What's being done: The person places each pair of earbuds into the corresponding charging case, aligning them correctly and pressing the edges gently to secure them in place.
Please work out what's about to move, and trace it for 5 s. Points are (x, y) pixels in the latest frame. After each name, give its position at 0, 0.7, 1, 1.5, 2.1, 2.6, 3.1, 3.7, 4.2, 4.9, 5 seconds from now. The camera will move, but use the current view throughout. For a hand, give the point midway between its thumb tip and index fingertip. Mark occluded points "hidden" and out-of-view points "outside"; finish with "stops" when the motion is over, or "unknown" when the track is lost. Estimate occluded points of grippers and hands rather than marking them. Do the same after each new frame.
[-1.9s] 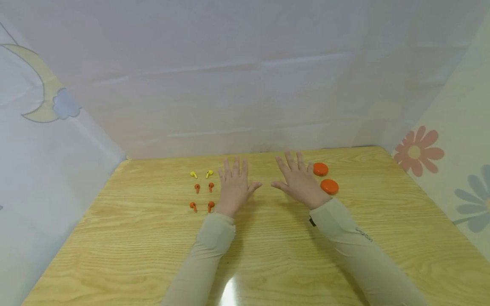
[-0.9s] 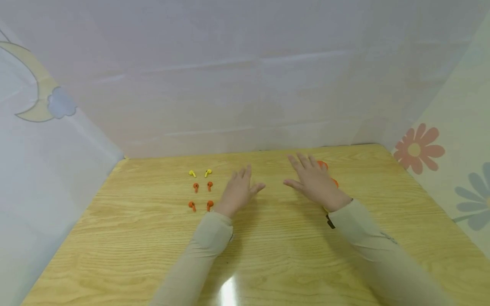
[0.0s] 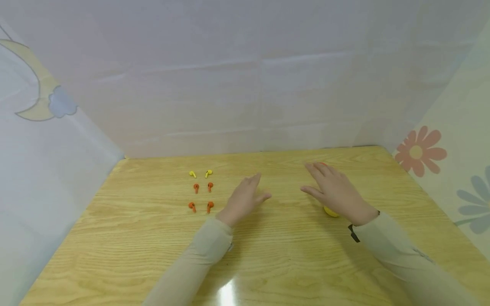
right hand: (310, 176) (320, 182) (324, 185) (333, 192) (337, 197) (344, 202) stops

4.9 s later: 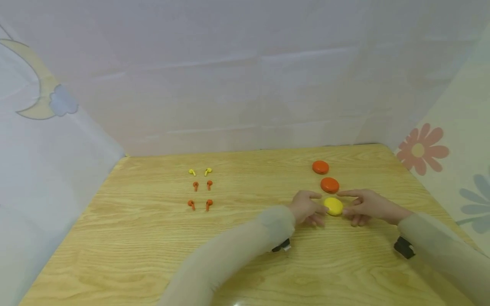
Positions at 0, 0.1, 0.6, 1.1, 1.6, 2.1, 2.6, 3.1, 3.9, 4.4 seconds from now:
yellow charging case: (333, 206) (333, 206) (333, 206) (333, 206) (330, 201) (322, 197) (310, 192) (298, 188) (285, 184) (282, 183)
left hand: (332, 204) (333, 205) (334, 208) (337, 209) (333, 203) (327, 203) (318, 200) (306, 195) (293, 189) (291, 189)
right hand: (346, 204) (345, 204) (341, 206) (341, 210) (337, 205) (330, 198) (318, 195) (307, 191) (296, 180) (292, 178)

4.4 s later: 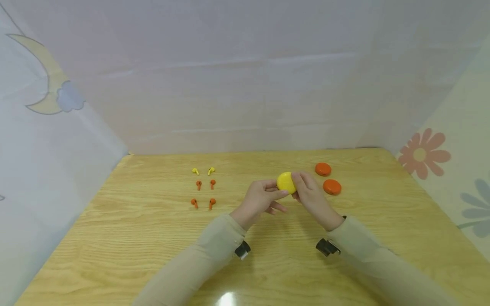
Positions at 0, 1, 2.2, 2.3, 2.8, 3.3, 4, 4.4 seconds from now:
yellow charging case: (286, 183) (283, 182) (277, 179) stops
left hand: (294, 189) (289, 186) (277, 183) (273, 183) (251, 181) (238, 180) (217, 176) (210, 173)
right hand: (296, 178) (292, 175) (282, 186) (282, 186) (281, 184) (283, 183) stops

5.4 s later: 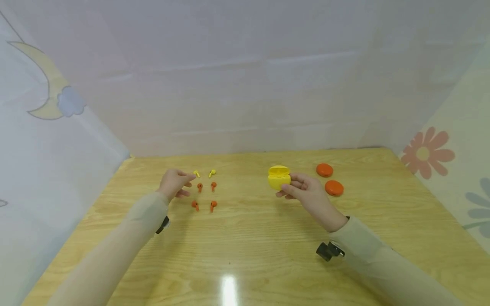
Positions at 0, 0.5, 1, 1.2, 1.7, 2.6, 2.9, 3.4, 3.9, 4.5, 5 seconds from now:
yellow earbud: (197, 173) (197, 174) (198, 175) (199, 175) (198, 176) (197, 172) (193, 170) (192, 174) (194, 178) (198, 181) (205, 183)
left hand: (197, 178) (199, 177) (202, 179) (202, 178) (204, 178) (203, 175) (202, 174) (200, 179) (202, 184) (205, 187) (212, 189)

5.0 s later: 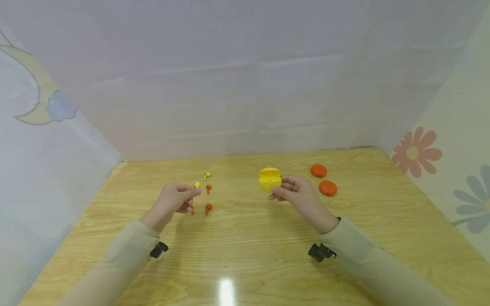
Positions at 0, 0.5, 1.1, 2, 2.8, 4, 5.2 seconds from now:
yellow charging case: (269, 180) (268, 182) (265, 182) (263, 184) (259, 184) stops
yellow earbud: (198, 185) (203, 187) (210, 188) (218, 188) (226, 184) (242, 179) (249, 175)
left hand: (205, 191) (210, 195) (215, 196) (223, 197) (235, 193) (252, 189) (262, 183)
right hand: (277, 185) (276, 187) (273, 188) (270, 189) (266, 190) (266, 188) (264, 186)

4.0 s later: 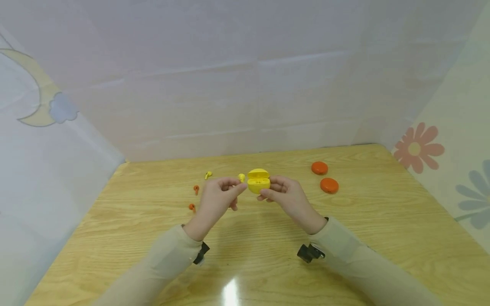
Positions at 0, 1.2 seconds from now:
left hand: (252, 188) (262, 181)

